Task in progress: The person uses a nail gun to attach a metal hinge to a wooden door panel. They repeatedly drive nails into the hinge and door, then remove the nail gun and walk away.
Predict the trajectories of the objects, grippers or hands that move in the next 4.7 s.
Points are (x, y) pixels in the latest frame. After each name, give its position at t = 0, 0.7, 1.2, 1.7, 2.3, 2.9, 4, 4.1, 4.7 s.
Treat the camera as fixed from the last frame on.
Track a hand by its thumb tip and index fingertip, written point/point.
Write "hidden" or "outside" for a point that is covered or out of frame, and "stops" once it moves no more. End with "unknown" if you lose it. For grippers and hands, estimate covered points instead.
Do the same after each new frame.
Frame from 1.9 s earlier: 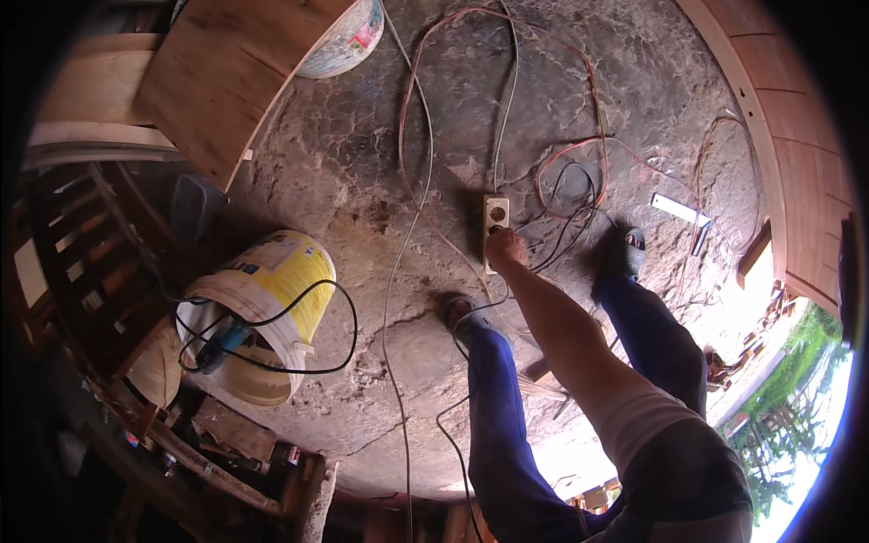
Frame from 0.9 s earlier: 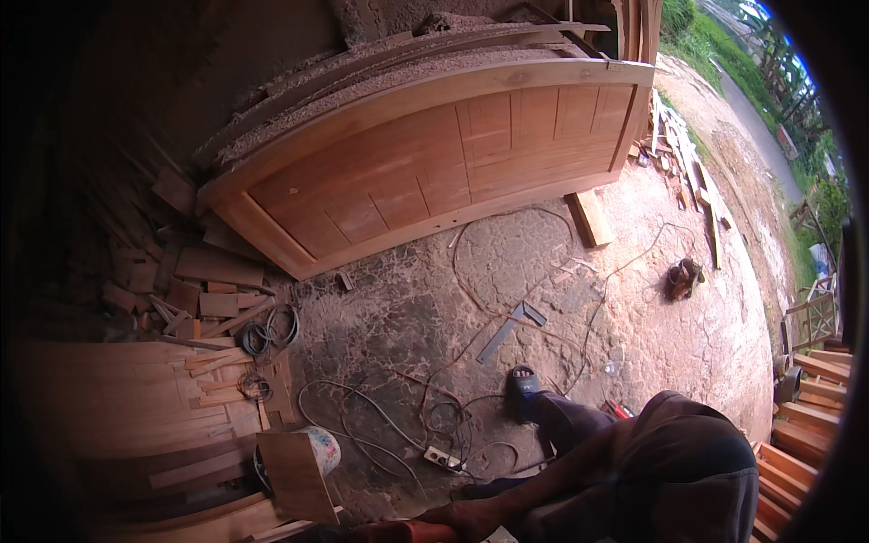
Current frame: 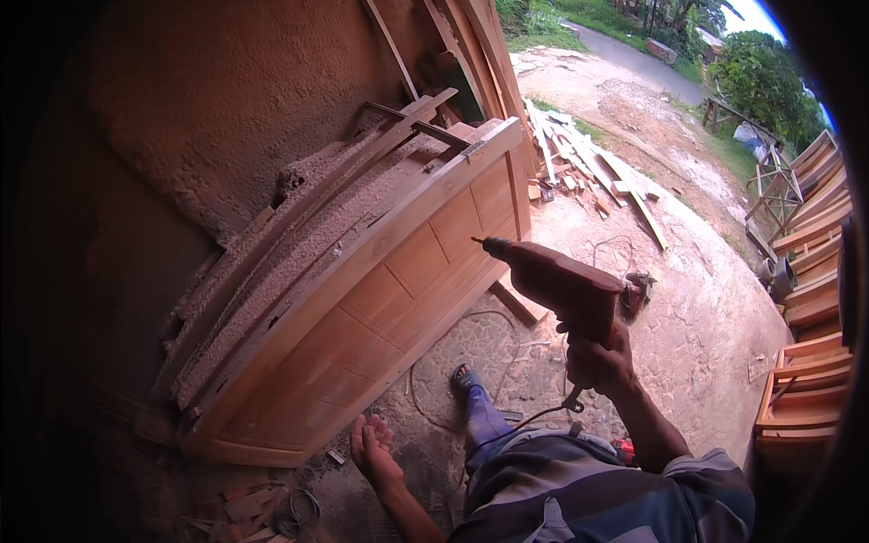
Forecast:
red corded electric drill: (563, 288) (513, 103) (462, 93) (450, 104) (454, 108) (451, 102) (452, 109) stops
left hand: (364, 427)/(360, 417) (410, 227)/(410, 223) (460, 150)/(458, 145) (464, 148)/(467, 147) (465, 151)/(468, 150) (445, 119)/(454, 123) (435, 103)/(455, 114) stops
right hand: (579, 340)/(566, 327) (528, 111)/(529, 111) (465, 87)/(479, 96) (451, 100)/(465, 110) stops

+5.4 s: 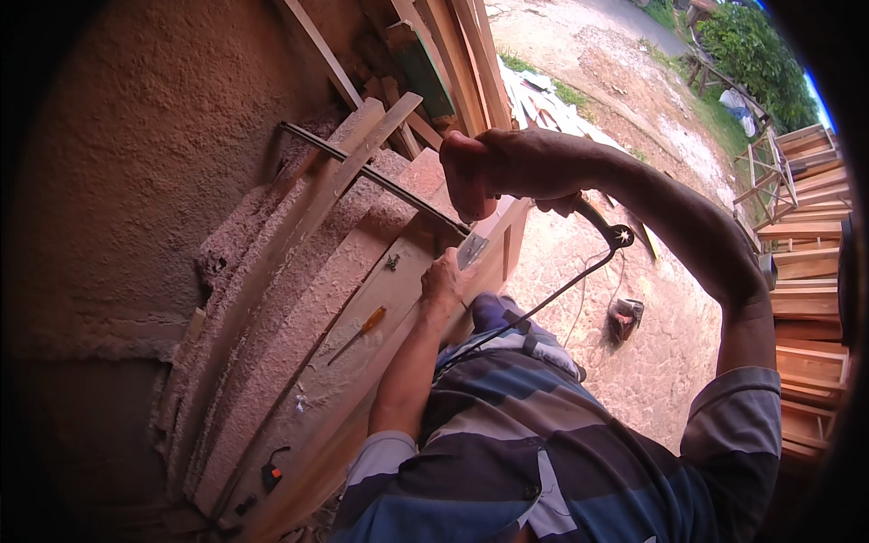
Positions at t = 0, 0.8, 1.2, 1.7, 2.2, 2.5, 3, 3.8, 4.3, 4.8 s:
red corded electric drill: (468, 174) (479, 183) (478, 180) (480, 183) (479, 185) (477, 185) (474, 191) (469, 193) (471, 201) (468, 201)
left hand: (479, 265)/(456, 255) (441, 153)/(477, 157) (441, 150)/(476, 157) (442, 154)/(479, 160) (441, 158)/(479, 167) (441, 159)/(480, 167) (437, 171)/(468, 178) (436, 161)/(467, 174) (434, 172)/(467, 182) (432, 174)/(465, 184)
right hand: (475, 176)/(486, 186) (489, 189)/(501, 210) (494, 181)/(502, 187) (500, 190)/(505, 186) (500, 190)/(513, 195) (499, 194)/(499, 188) (481, 190)/(497, 201) (478, 194)/(495, 206) (475, 200)/(501, 207) (469, 206)/(494, 210)

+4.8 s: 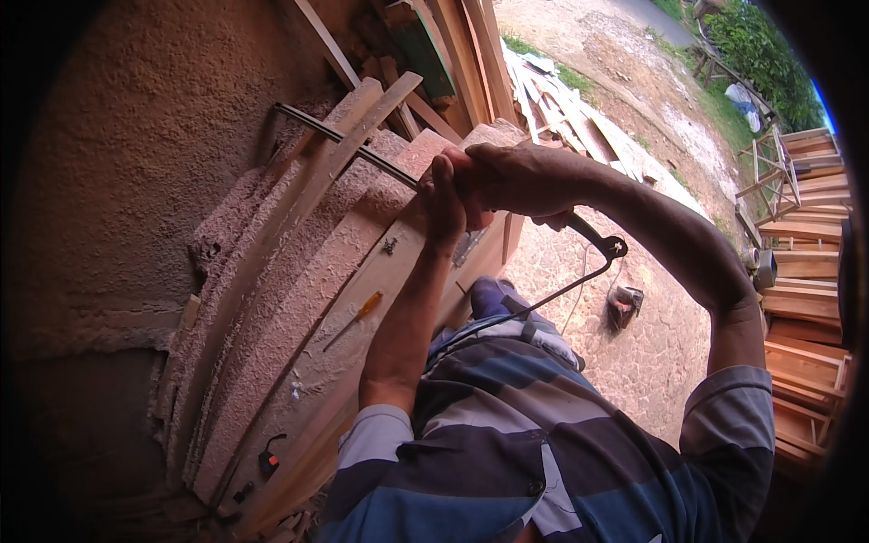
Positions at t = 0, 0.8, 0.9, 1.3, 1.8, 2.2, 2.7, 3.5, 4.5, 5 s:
red corded electric drill: (468, 185) (461, 188) (461, 190) (463, 190) (471, 188) (480, 167) (439, 217) (590, 245) (572, 250) (567, 251)
left hand: (431, 156)/(466, 167) (427, 167)/(462, 170) (428, 167)/(463, 170) (434, 169)/(468, 178) (442, 165)/(469, 169) (420, 307)/(393, 291) (385, 343)/(370, 335) (403, 249)/(397, 237) (390, 255)/(391, 254) (376, 257)/(375, 254)
right hand: (470, 191)/(496, 195) (462, 195)/(490, 186) (461, 199)/(488, 188) (467, 201)/(478, 180) (485, 199)/(491, 185) (522, 185)/(521, 134) (481, 242)/(487, 190) (612, 292)/(636, 249) (594, 296)/(615, 253) (592, 294)/(613, 253)

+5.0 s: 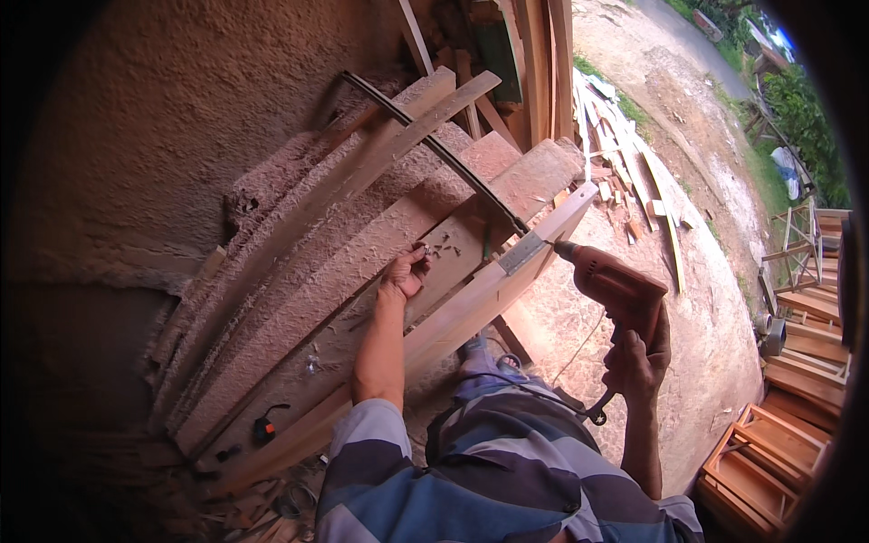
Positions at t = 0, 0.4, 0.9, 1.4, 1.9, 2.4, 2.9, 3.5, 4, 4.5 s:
red corded electric drill: (618, 285) (611, 286) (615, 286) (622, 288) (602, 283) (525, 273) (397, 444) (317, 532) (297, 514) (322, 488)
left hand: (421, 247)/(421, 244) (408, 244)/(416, 240) (430, 246)/(430, 244) (421, 248)/(429, 252) (416, 250)/(426, 253) (395, 359)/(409, 365) (421, 457)/(431, 449) (367, 537)/(379, 529) (356, 541)/(365, 537) (345, 519)/(353, 520)
right hand: (633, 331)/(657, 296) (625, 335)/(649, 294) (629, 337)/(655, 296) (635, 335)/(659, 300) (620, 331)/(641, 289) (581, 333)/(573, 323) (445, 463)/(420, 411) (333, 533)/(306, 515) (309, 517)/(288, 508) (325, 495)/(327, 487)

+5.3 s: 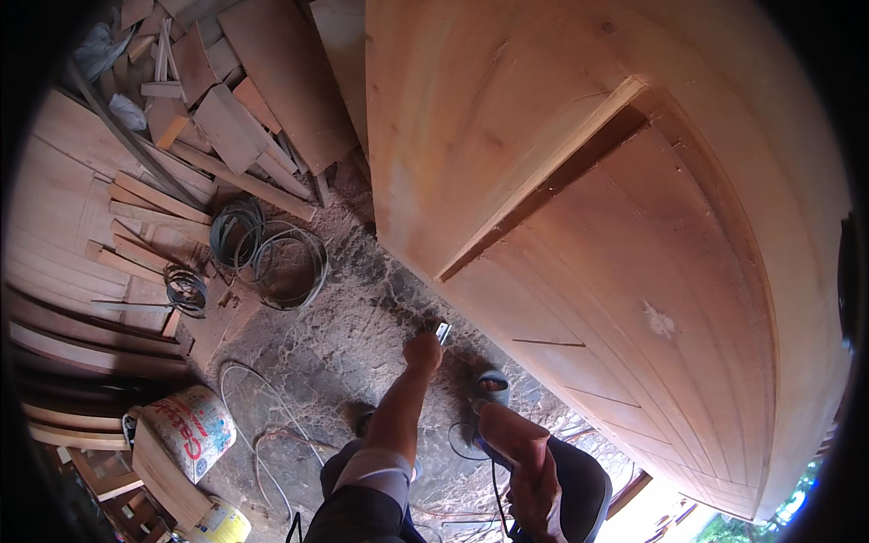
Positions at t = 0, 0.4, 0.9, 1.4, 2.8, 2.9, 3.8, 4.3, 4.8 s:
red corded electric drill: (516, 437) (518, 433) outside hidden hidden hidden hidden hidden hidden
silver metal hinge: (443, 333) (435, 335) (134, 462) hidden (819, 153) (778, 175) (777, 161) (750, 169) (788, 167)
left hand: (448, 349)/(431, 347) (435, 345)/(429, 349) (239, 476)/(257, 492) unknown
right hand: (519, 472)/(542, 444) (521, 474)/(541, 447) outside unknown

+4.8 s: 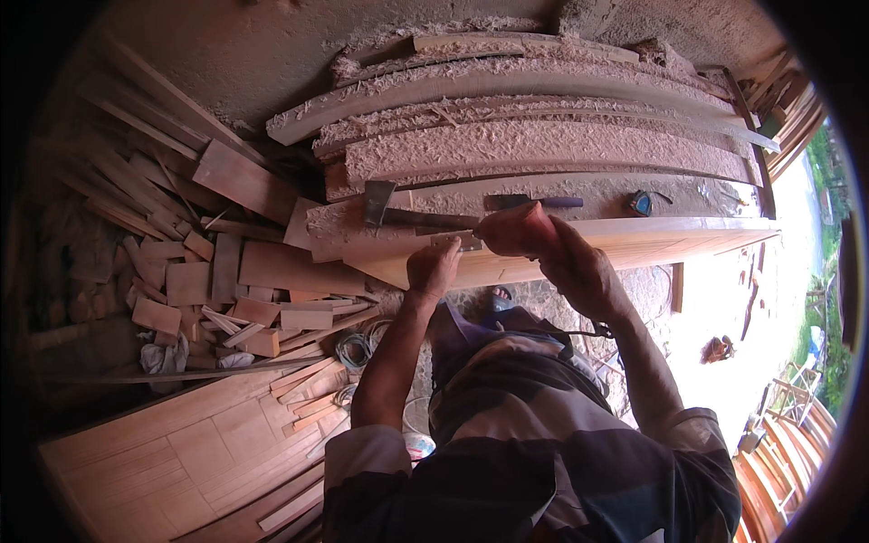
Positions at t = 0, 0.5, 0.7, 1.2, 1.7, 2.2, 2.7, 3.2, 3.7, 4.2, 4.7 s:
red corded electric drill: (520, 232) (514, 235) (519, 238) (507, 235) (499, 256) (501, 255) (491, 265) (493, 270) (497, 251) (483, 212) (483, 200)
left hand: (460, 254)/(457, 237) (465, 254)/(462, 237) (467, 259)/(462, 228) (415, 221)/(419, 210) (416, 216)/(421, 206) (417, 219)/(427, 210) (415, 226)/(425, 221) (422, 228)/(427, 228) (434, 222)/(445, 223) (448, 248)/(440, 223) (463, 257)/(458, 232)
right hand: (546, 263)/(552, 216) (534, 279)/(552, 233) (534, 286)/(555, 244) (531, 286)/(550, 241) (532, 320)/(551, 264) (535, 324)/(554, 264) (527, 331)/(545, 268) (524, 336)/(545, 275) (525, 309)/(550, 243) (517, 243)/(517, 184) (508, 218)/(516, 184)

